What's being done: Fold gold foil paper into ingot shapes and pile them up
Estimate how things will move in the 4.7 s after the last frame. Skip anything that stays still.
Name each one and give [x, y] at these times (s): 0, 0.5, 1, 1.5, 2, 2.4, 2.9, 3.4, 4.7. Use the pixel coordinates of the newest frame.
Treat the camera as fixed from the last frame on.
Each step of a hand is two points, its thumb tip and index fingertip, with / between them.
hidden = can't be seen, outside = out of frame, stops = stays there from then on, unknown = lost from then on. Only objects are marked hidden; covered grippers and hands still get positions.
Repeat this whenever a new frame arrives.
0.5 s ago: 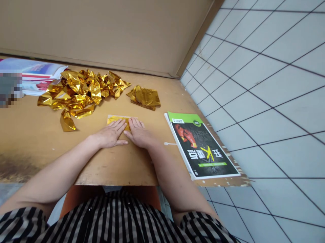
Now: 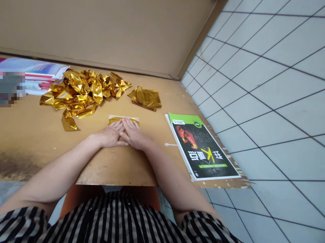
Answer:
left hand: [128, 144]/[130, 123] [126, 139]/[123, 122] [116, 125]/[119, 122] [113, 123]/[117, 120] [124, 132]/[128, 128] [126, 137]/[128, 123] [121, 138]/[116, 120] [124, 138]/[122, 122] [130, 139]/[131, 123]
right hand: [117, 131]/[119, 118] [123, 129]/[127, 119] [132, 125]/[129, 119] [137, 125]/[132, 121] [138, 126]/[133, 119] [118, 132]/[121, 119] [120, 131]/[126, 120] [120, 131]/[126, 120] [124, 131]/[131, 121]

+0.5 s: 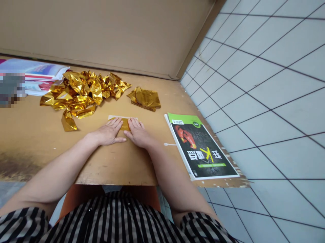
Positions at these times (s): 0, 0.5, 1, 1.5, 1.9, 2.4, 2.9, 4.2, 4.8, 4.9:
gold foil paper: [125, 124] [124, 123] [124, 123] [125, 123] [122, 118] stops
left hand: [125, 139]/[123, 122] [116, 125]/[118, 122] [112, 123]/[116, 121] [124, 132]/[127, 128] [126, 137]/[127, 123] [120, 138]/[116, 120] [123, 138]/[121, 122] [130, 139]/[130, 123] [119, 137]/[120, 127] [117, 135]/[119, 127]
right hand: [122, 129]/[126, 119] [132, 125]/[128, 119] [136, 125]/[132, 121] [137, 126]/[133, 119] [117, 131]/[120, 119] [119, 131]/[125, 120] [120, 130]/[125, 120] [124, 131]/[131, 121] stops

